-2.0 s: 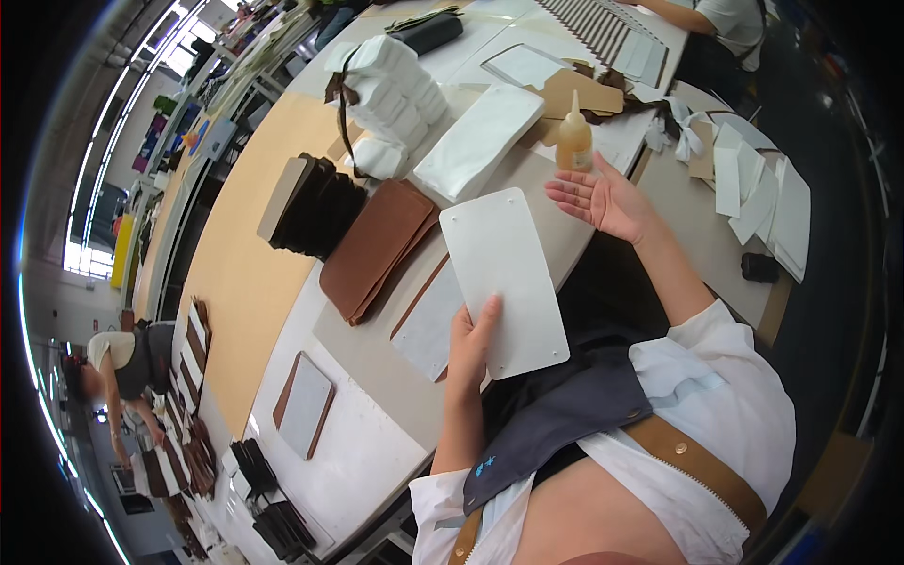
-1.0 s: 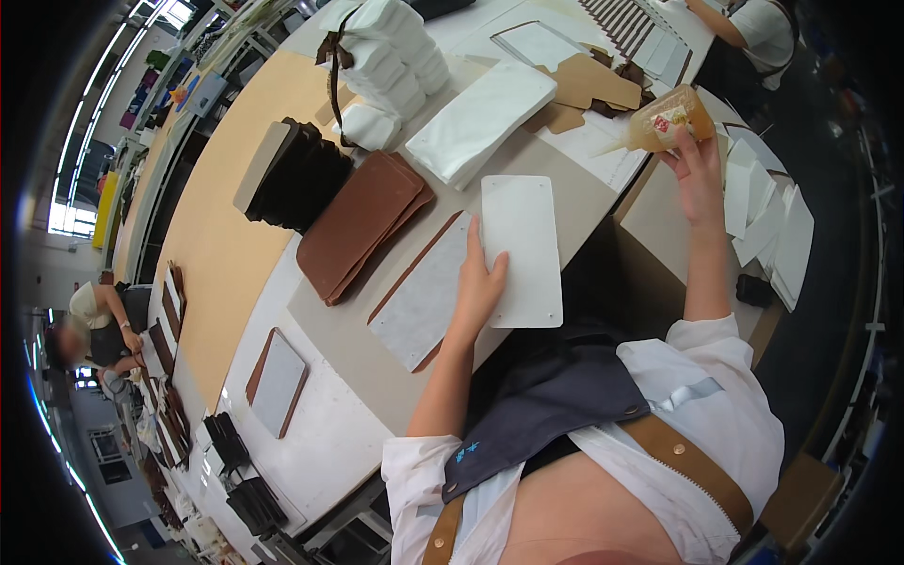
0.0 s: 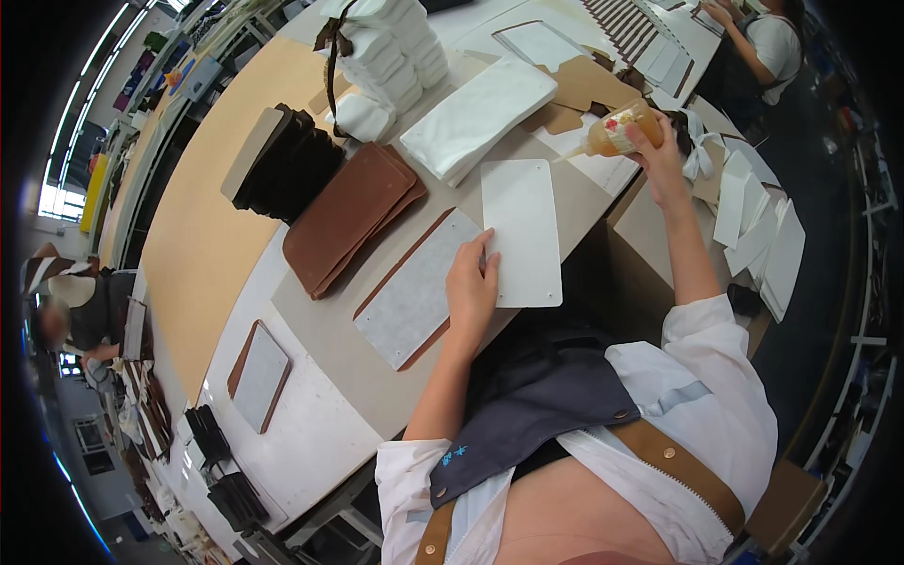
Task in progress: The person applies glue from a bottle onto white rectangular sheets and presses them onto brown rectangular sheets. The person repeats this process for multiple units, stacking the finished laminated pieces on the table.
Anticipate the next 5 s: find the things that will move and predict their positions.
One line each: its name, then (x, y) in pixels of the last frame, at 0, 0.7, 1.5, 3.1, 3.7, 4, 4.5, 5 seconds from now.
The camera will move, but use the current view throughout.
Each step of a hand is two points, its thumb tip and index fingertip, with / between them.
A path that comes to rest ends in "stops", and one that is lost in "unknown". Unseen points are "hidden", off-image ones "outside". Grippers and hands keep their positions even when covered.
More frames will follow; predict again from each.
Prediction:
white rectangular sheet with corner holes: (521, 233) (522, 233) hidden (522, 233) (519, 230) (530, 256) (455, 234) (479, 248)
amber glue squeeze bottle: (621, 131) (610, 125) (610, 126) (626, 222) (662, 229) (661, 210) (680, 191) (627, 183)
right hand: (628, 123)/(636, 112) (613, 114)/(624, 107) (614, 114)/(623, 106) (633, 211)/(636, 194) (692, 219)/(665, 210) (697, 203)/(672, 191) (711, 191)/(689, 173) (633, 176)/(640, 160)

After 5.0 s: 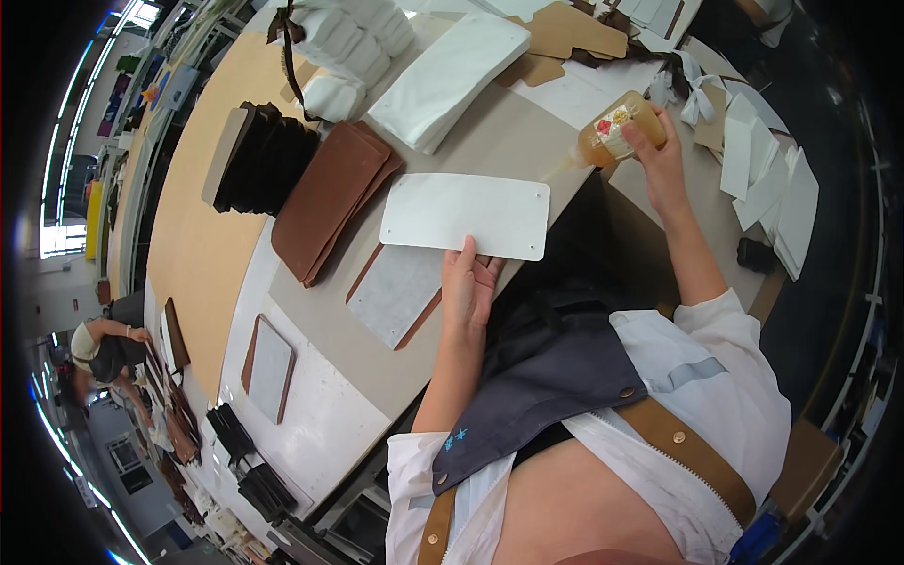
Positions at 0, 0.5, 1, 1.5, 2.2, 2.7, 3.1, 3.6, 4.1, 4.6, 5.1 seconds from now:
white rectangular sheet with corner holes: (466, 215) (464, 213) (461, 214) (445, 219) (491, 224) (480, 206) (480, 206) (479, 205) (480, 204) (481, 204) (464, 203)
amber glue squeeze bottle: (619, 131) (623, 146) (620, 184) (640, 184) (661, 160) (641, 137) (609, 114) (601, 118) (597, 159) (588, 218) (634, 188)
left hand: (467, 235)/(470, 218) (467, 235)/(466, 217) (466, 236)/(465, 218) (461, 233)/(460, 213) (485, 206)/(456, 169) (470, 179)/(461, 175) (467, 180)/(459, 176) (469, 180)/(460, 177) (468, 179)/(459, 177) (470, 178)/(459, 175) (440, 182)/(440, 177)
right hand: (624, 124)/(632, 105) (629, 140)/(638, 123) (628, 175)/(633, 154) (674, 170)/(646, 162) (699, 157)/(671, 143) (652, 138)/(661, 124) (613, 111)/(630, 97) (605, 116)/(622, 97) (602, 157)/(614, 134) (593, 219)/(605, 187) (668, 180)/(638, 167)

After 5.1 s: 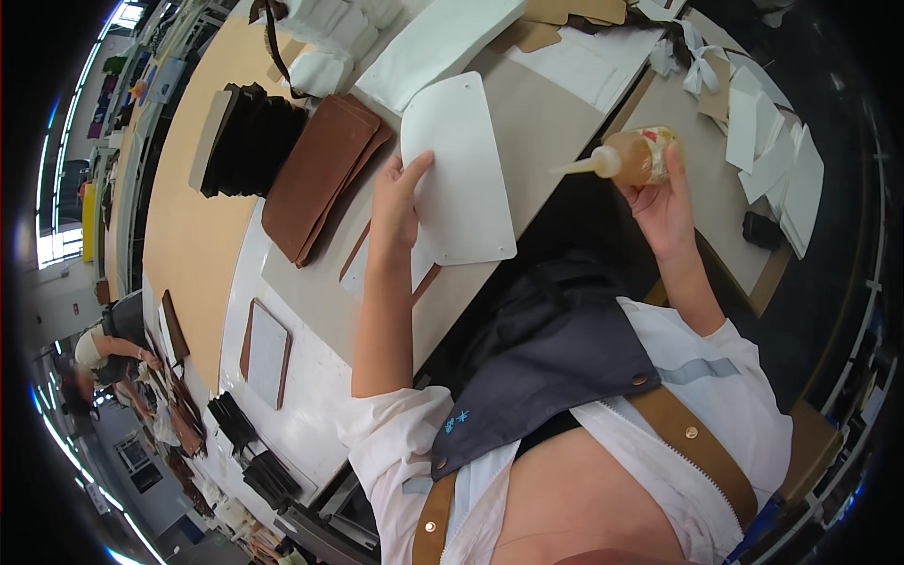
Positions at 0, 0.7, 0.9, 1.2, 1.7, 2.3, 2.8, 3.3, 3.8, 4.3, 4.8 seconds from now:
white rectangular sheet with corner holes: (459, 172) (417, 180) (418, 180) (417, 180) (418, 180) (360, 182) (362, 186) (364, 186) (410, 207) (430, 230) (424, 233)
amber glue squeeze bottle: (637, 157) (595, 115) (588, 112) (588, 114) (583, 164) (602, 34) (590, 39) stops
left hand: (433, 152)/(434, 147) (390, 198)/(381, 188) (393, 198)/(382, 187) (392, 197)/(382, 187) (391, 198)/(382, 189) (339, 213)/(334, 203) (330, 228)/(332, 214) (321, 279)/(323, 251) (353, 282)/(338, 269) (389, 302)/(365, 285) (383, 302)/(368, 286)
right hand: (673, 149)/(641, 135) (604, 114)/(614, 97) (594, 109)/(610, 91) (593, 114)/(609, 93) (590, 159)/(600, 134) (621, 35)/(576, 27) (487, 136)/(464, 92) (420, 160)/(409, 143) (444, 167)/(437, 154) (459, 192)/(459, 158) (451, 195)/(450, 146)

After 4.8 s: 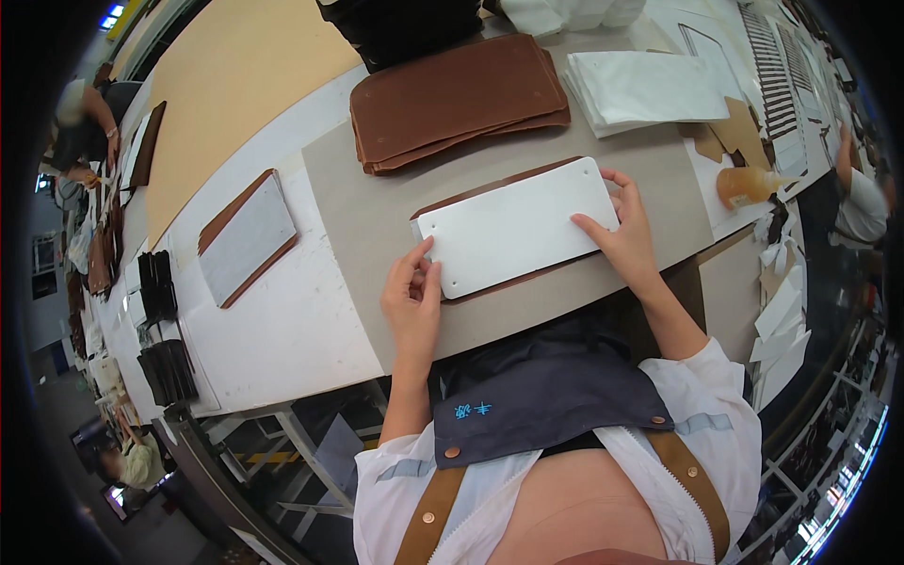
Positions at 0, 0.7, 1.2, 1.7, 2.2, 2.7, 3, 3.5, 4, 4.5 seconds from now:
left hand: (437, 267)/(431, 241) (436, 268)/(431, 242) (435, 268)/(432, 243) (433, 269)/(428, 244) (432, 267)/(427, 242) (426, 268)/(423, 244) (420, 266)/(413, 241) (397, 268)/(389, 240) (444, 284)/(430, 265) (435, 290)/(427, 273)
right hand: (576, 215)/(600, 173) (573, 219)/(596, 168) (591, 208)/(605, 171) (598, 206)/(596, 186) (597, 208)/(595, 187) (634, 192)/(626, 174) (631, 207)/(624, 177) (629, 200)/(623, 173) (573, 234)/(572, 197) (531, 280)/(518, 256)

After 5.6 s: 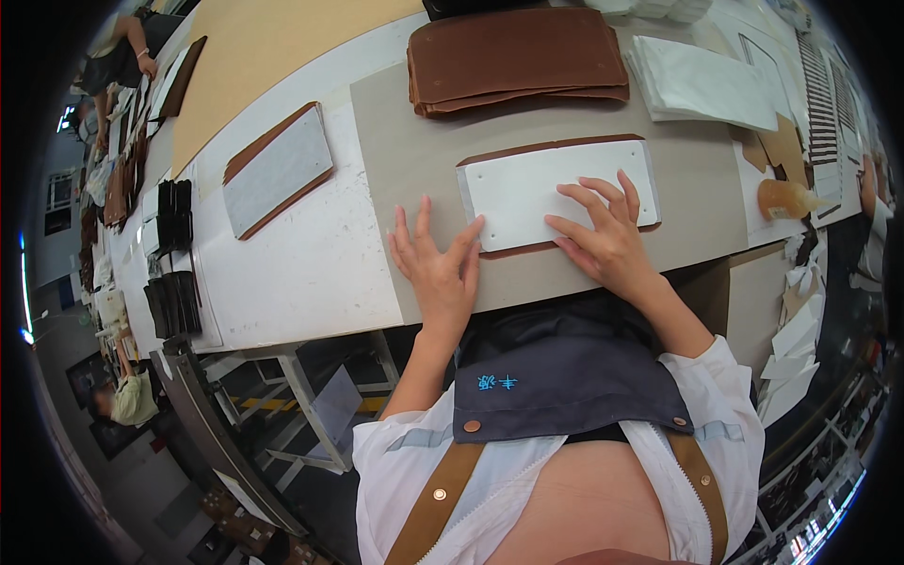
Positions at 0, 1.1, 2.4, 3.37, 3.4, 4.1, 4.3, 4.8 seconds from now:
left hand: (472, 246)/(480, 222) (527, 231)/(523, 182) (546, 227)/(549, 182) unknown
right hand: (566, 241)/(554, 223) (595, 230)/(597, 200) (673, 221)/(665, 197) (670, 246)/(648, 216) (669, 244)/(649, 214) (604, 203)/(614, 157) (566, 209)/(567, 155) (558, 208)/(551, 154)

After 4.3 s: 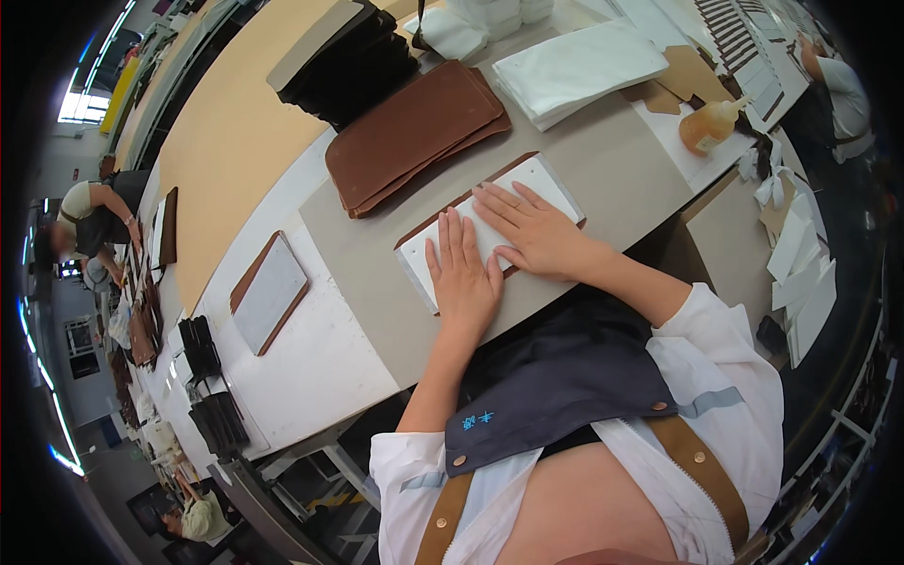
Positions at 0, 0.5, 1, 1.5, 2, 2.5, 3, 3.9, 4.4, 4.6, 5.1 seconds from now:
white rectangular sheet with corner holes: (489, 230) (489, 230) (489, 230) (489, 230) (489, 230) (489, 230) (481, 225) (480, 239) (306, 397) (277, 416) (256, 440)
brown rectangular sheet with gray lining: (489, 232) (489, 232) (489, 232) (489, 232) (489, 232) (489, 232) (481, 226) (481, 241) (307, 398) (278, 417) (256, 440)
left hand: (491, 256)/(465, 217) (490, 253)/(466, 210) (461, 268)/(427, 233) (484, 261)/(460, 217) (465, 271)/(421, 233) (386, 280)/(386, 258) (409, 256)/(410, 253) (383, 267)/(406, 263) (280, 367)/(290, 363) (262, 400)/(242, 410) unknown

